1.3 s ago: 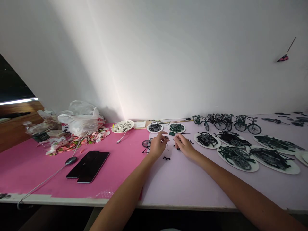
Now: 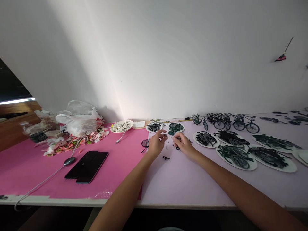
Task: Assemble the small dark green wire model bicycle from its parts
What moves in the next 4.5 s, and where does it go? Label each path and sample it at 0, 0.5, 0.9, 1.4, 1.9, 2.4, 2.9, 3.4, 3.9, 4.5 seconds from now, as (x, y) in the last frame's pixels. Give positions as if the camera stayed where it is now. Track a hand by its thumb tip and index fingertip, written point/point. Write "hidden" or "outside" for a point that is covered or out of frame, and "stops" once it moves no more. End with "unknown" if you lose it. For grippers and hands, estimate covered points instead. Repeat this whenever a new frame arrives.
right hand: (173, 138)/(175, 140) (173, 136)/(176, 144) (173, 138)/(174, 141) (174, 136)/(176, 143) (173, 138)/(175, 141) (173, 136)/(177, 145) (173, 137)/(175, 141) (173, 136)/(176, 144) (174, 135)/(176, 142) (167, 145)/(170, 136)

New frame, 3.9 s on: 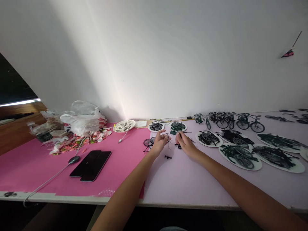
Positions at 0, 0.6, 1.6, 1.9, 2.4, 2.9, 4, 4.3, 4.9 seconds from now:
left hand: (167, 137)/(166, 131) (171, 141)/(169, 133) (172, 142)/(172, 134) (173, 140)/(171, 133) (172, 136)/(169, 132) (173, 137)/(170, 136) (172, 137)/(170, 137) stops
right hand: (176, 135)/(178, 141) (169, 144)/(171, 136) (171, 142)/(176, 139) (171, 142)/(176, 139) (178, 135)/(175, 140) (176, 135)/(176, 137) (174, 136)/(175, 138) (174, 137)/(175, 137) (174, 137)/(176, 140)

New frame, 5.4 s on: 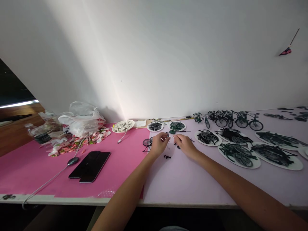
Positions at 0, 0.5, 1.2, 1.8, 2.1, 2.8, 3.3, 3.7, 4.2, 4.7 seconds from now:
dark green model bicycle frame with rear wheel: (148, 145) (148, 145) (148, 145) (153, 145) (157, 144) (161, 133) (168, 137) (169, 136) (172, 139) (173, 140)
left hand: (169, 138)/(168, 137) (170, 138)/(170, 136) (174, 139)/(173, 135) (159, 140)/(151, 140) (162, 142)/(156, 139) (165, 132)/(161, 130) (168, 134)/(166, 133) (167, 135)/(167, 132) (169, 136)/(169, 134) (170, 137)/(170, 135)
right hand: (174, 135)/(176, 144) (176, 133)/(178, 140) (172, 138)/(180, 138) (171, 140)/(177, 141) (170, 140)/(177, 141) (174, 135)/(182, 137) (177, 132)/(184, 134) (177, 133)/(186, 134) stops

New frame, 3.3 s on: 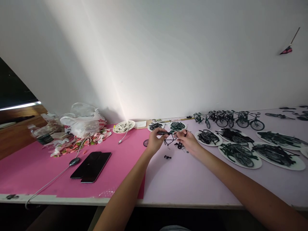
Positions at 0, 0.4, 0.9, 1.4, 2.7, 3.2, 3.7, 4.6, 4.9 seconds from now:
dark green model bicycle frame with rear wheel: (168, 137) (169, 136) (173, 140) (173, 140) (172, 141) (172, 142) (172, 141) (164, 133) (163, 133)
left hand: (168, 134)/(166, 133) (167, 135)/(168, 132) (169, 136)/(170, 134) (170, 137)/(170, 135) (169, 139)/(171, 138) (169, 139)/(171, 138) (168, 139)/(171, 138) (167, 130)/(166, 133) (167, 130)/(165, 132)
right hand: (177, 133)/(185, 134) (177, 133)/(187, 134) (180, 137)/(189, 134) (179, 136)/(188, 134) (178, 141)/(186, 136) (178, 142)/(186, 137) (179, 142)/(186, 137) (175, 135)/(185, 136) (174, 137)/(184, 137)

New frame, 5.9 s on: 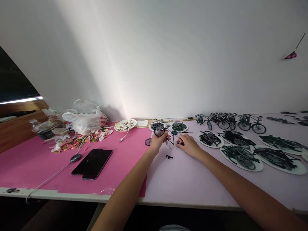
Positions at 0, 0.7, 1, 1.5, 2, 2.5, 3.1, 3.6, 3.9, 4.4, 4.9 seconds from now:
small thin screwdriver: (183, 139) (187, 134) (185, 135) (185, 140) stops
left hand: (169, 131)/(168, 133) (169, 131)/(168, 133) (169, 132)/(167, 133) (171, 134)/(169, 134) (170, 135)/(168, 134) (169, 135)/(168, 135) (169, 136)/(169, 135) (179, 139)/(170, 136) (178, 138)/(170, 138) (176, 140)/(169, 138) (175, 141)/(169, 139)
right hand: (178, 145)/(181, 143) (177, 136)/(185, 138) (174, 138)/(185, 139) (174, 138)/(185, 140) (174, 139)/(185, 140) (174, 139)/(184, 141) (174, 139)/(184, 141) (177, 140)/(184, 141) (178, 139)/(184, 142) (175, 140)/(180, 143) (174, 141)/(181, 144)

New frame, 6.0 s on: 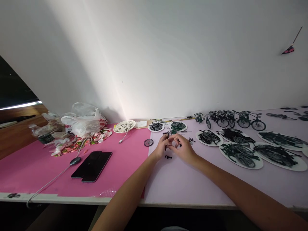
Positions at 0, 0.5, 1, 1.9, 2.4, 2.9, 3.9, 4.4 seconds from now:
dark green model bicycle frame with rear wheel: (167, 135) (167, 135) (166, 135) (165, 135) (166, 138) (171, 130) (153, 131) (152, 133)
small thin screwdriver: (181, 144) (181, 144) (181, 142) (184, 140) (185, 131) (189, 130) (190, 139) (190, 140)
left hand: (170, 144)/(169, 141) (170, 144)/(170, 140) (174, 140)/(168, 138) (165, 135)/(168, 134) (163, 132)/(171, 137) (173, 135)/(171, 136) (157, 133)/(153, 134) (156, 135)/(151, 133)
right hand: (169, 145)/(171, 143) (169, 145)/(171, 142) (171, 144)/(176, 143) (175, 138)/(181, 140) (178, 134)/(185, 136) (178, 132)/(188, 134) (188, 144)/(189, 140) (189, 143)/(189, 141)

